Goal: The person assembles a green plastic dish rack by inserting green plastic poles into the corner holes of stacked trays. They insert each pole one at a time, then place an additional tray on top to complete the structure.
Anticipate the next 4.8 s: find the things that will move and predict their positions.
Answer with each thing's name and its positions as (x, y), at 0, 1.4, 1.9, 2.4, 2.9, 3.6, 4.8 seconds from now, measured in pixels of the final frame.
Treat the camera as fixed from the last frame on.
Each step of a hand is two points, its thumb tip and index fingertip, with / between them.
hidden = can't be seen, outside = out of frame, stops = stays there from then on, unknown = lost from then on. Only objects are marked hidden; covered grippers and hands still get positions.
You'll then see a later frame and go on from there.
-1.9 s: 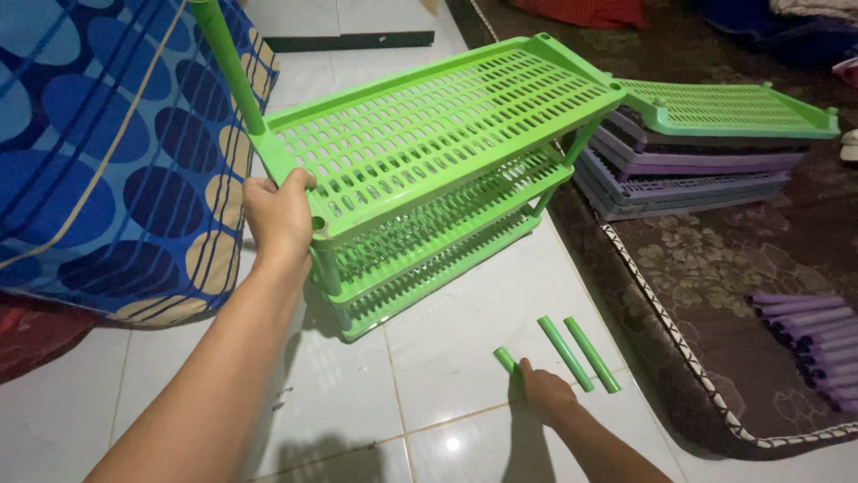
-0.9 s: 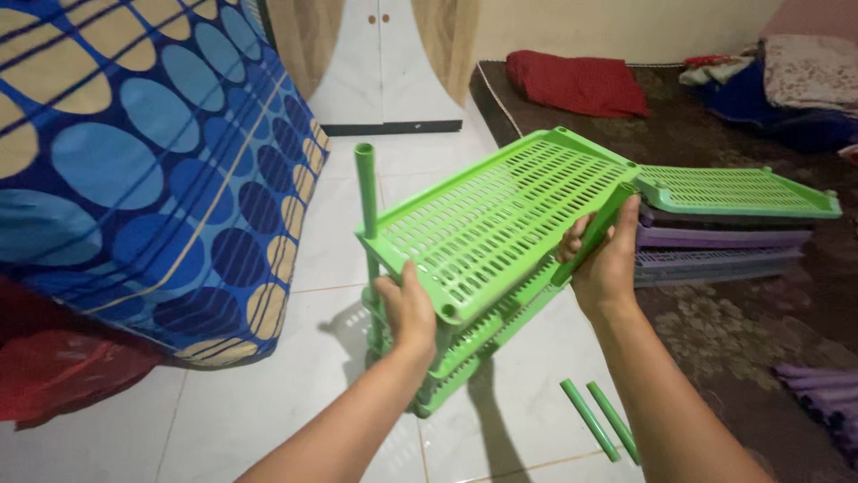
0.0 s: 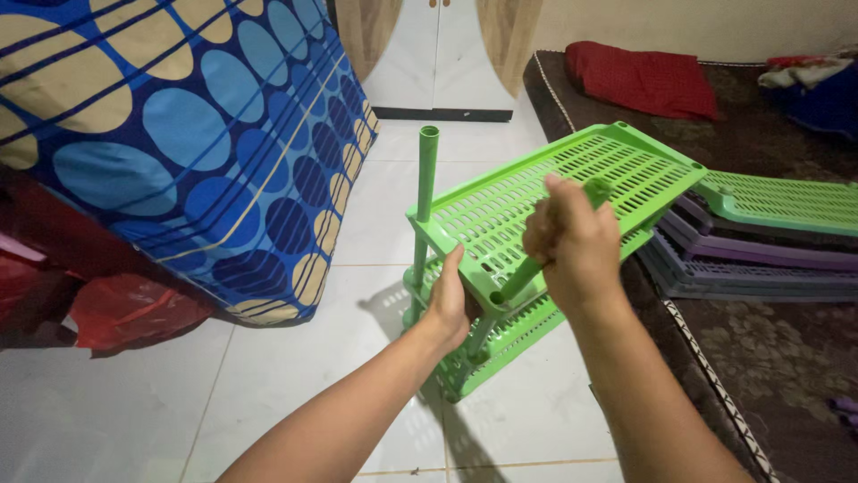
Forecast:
green plastic tiered rack: (536, 241) (541, 228) (543, 234) (532, 239) (529, 235) (523, 234) (519, 229)
green plastic pole: (550, 243) (511, 258) (512, 260) (530, 250) (525, 238) (522, 252) (531, 256)
left hand: (458, 246)/(490, 247) (467, 259)/(498, 296) (506, 344)/(491, 335) (526, 306)/(517, 332) (503, 302)/(502, 323) (526, 308)/(525, 311) (525, 313)/(521, 316)
right hand: (555, 177)/(571, 219) (493, 212)/(500, 241) (495, 207)/(529, 233) (523, 174)/(530, 209) (516, 174)/(538, 219) (512, 215)/(515, 244) (521, 199)/(552, 234)

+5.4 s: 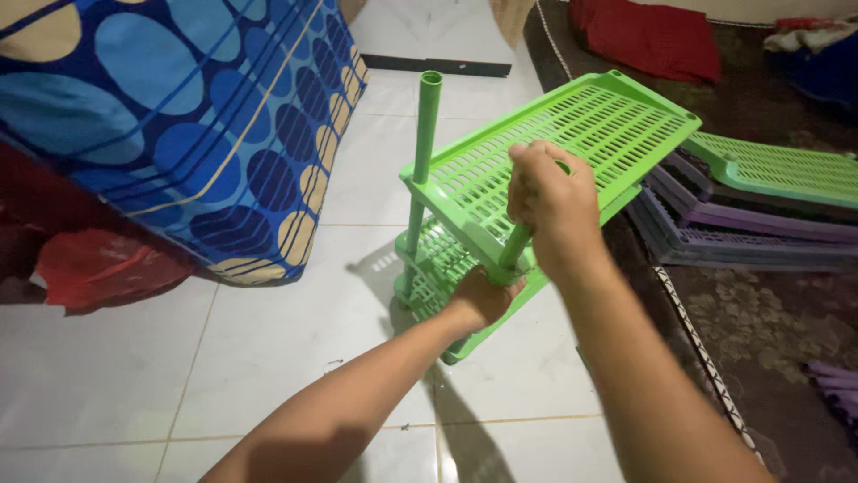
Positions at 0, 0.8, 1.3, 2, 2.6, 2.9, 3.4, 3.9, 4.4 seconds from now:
left hand: (525, 281)/(516, 277) (523, 278)/(521, 272) (526, 281)/(518, 274) (522, 280)/(516, 277) (520, 277)/(518, 269) (519, 275)/(512, 271) (520, 274)/(514, 272) (515, 274)/(506, 274) (511, 269)/(505, 273)
right hand: (523, 149)/(531, 186) (507, 179)/(519, 211) (525, 160)/(554, 189) (526, 163)/(527, 164) (521, 143)/(529, 185) (517, 143)/(524, 162) (521, 132)/(541, 174) (506, 142)/(525, 179) (509, 150)/(510, 191)

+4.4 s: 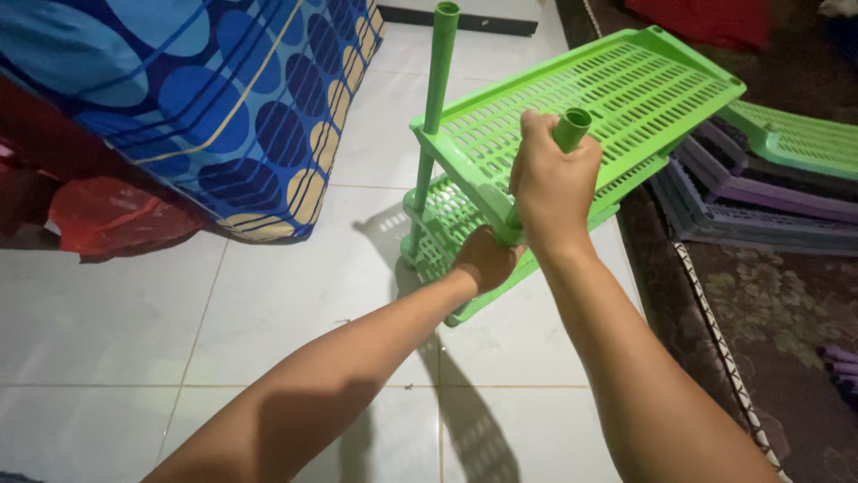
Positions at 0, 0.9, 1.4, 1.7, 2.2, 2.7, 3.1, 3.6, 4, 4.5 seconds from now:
green plastic tiered rack: (550, 154) (547, 169) (566, 174) (565, 167) (583, 167) (565, 176) (544, 175) (550, 182) (565, 184) (557, 177)
green plastic pole: (543, 174) outside stops
left hand: (525, 244)/(519, 249) (503, 255)/(489, 250) (461, 231)/(450, 237) (413, 164)/(390, 169) (531, 173)/(504, 186) (522, 171)/(503, 179) (500, 147)/(462, 135) (544, 184)/(514, 150) (522, 181)/(511, 157) (510, 166)/(515, 152)
right hand: (532, 115)/(531, 158) (649, 154)/(654, 158) (655, 164)/(636, 169) (620, 169)/(604, 172) (742, 181)/(730, 194) (772, 196)/(794, 186) (728, 235)/(729, 235) (560, 309)/(596, 287) (505, 300)/(537, 261) (587, 384)/(592, 374)

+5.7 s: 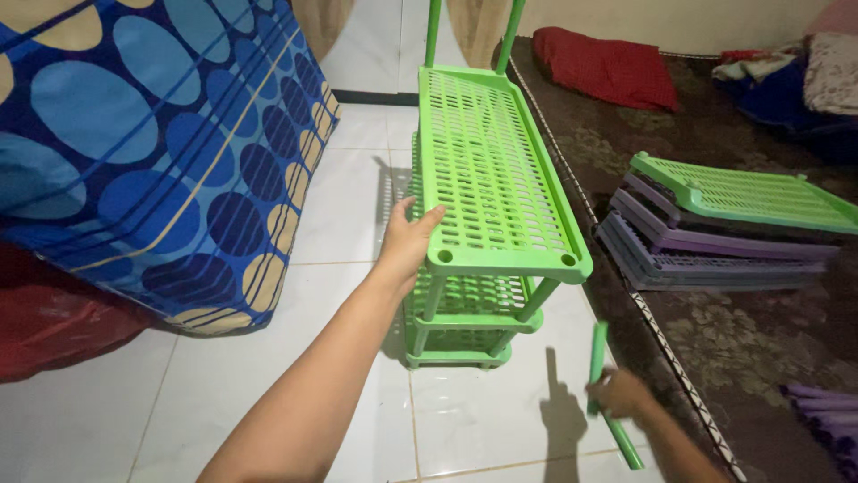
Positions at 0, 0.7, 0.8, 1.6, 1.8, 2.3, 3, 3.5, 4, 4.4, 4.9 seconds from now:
green plastic pole: (597, 368) (595, 150) (530, 172) (498, 220) (496, 222) (498, 226) (470, 241) (474, 245) (476, 235) (474, 238) (474, 225)
left hand: (440, 210)/(419, 199) (466, 289)/(462, 272) (474, 287)/(467, 261) (490, 301)/(485, 281) (493, 302)/(492, 281) (495, 303)/(495, 283) (491, 307)/(484, 286) (491, 300)/(493, 285) (489, 309)/(488, 292) stops
right hand: (586, 388)/(592, 389) (610, 141)/(574, 128) (525, 159)/(520, 149) (553, 151)/(515, 203) (537, 152)/(507, 207) (543, 154)/(509, 209) (453, 200)/(476, 213) (468, 190)/(465, 220) (451, 183)/(477, 211) (469, 164)/(464, 206) (469, 198)/(471, 195)

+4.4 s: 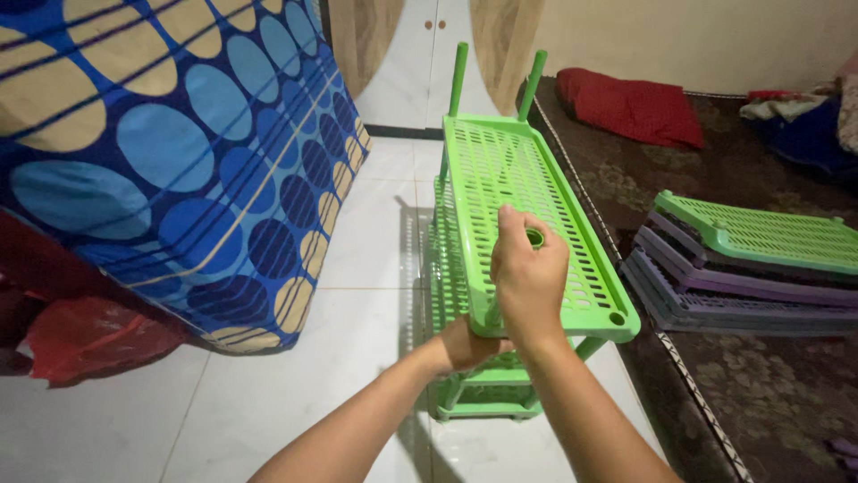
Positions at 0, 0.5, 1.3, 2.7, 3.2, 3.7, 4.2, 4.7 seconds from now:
green plastic tiered rack: (509, 258) (512, 260) (511, 261) (513, 253) (512, 257) (507, 252) (503, 257) (524, 245)
green plastic pole: (513, 282) (513, 274) (507, 273) (501, 267) (500, 266) (486, 262) (482, 271) (502, 256)
left hand: (518, 346)/(523, 329) (518, 345)/(520, 332) (510, 344)/(514, 329) (491, 320)/(492, 314) (501, 318)/(495, 314) (483, 314)/(485, 305) (485, 319)/(481, 309) (498, 308)/(501, 297)
right hand: (509, 214)/(503, 250) (509, 246)/(510, 242) (500, 214)/(507, 249) (503, 203)/(491, 243) (493, 193)/(491, 237) (478, 189)/(483, 233) (463, 222)/(472, 254) (494, 192)/(490, 229)

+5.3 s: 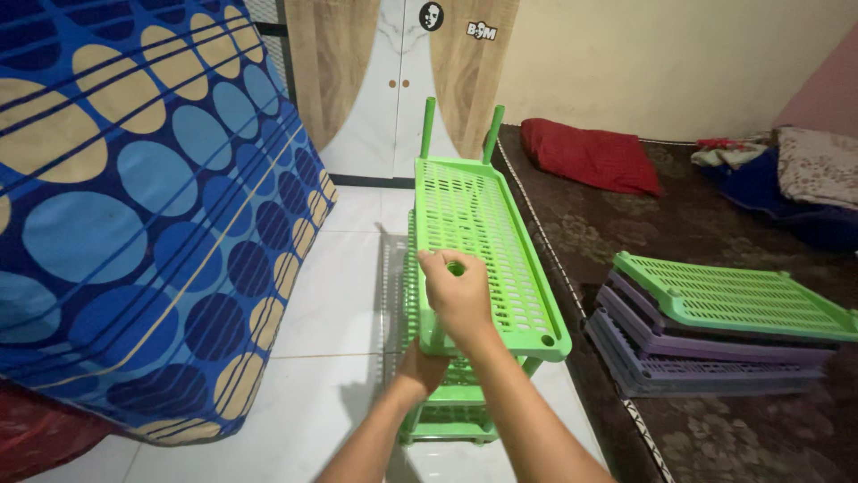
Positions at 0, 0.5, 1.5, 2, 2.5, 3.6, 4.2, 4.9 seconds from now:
green plastic pole: (446, 306) (456, 317) (468, 315) (447, 310) (446, 307) (440, 316) stops
left hand: (451, 350)/(454, 337) (456, 358)/(463, 347) (463, 359)/(465, 360) (448, 353)/(451, 350) (455, 358)/(454, 342) (455, 371)/(447, 338) (441, 355)/(449, 340) (439, 364)/(446, 363)
right hand: (424, 255)/(433, 290) (439, 263)/(443, 301) (458, 260)/(451, 284) (439, 273)/(443, 288) (446, 259)/(437, 287) (440, 262)/(429, 284) (577, 409)/(579, 410) outside

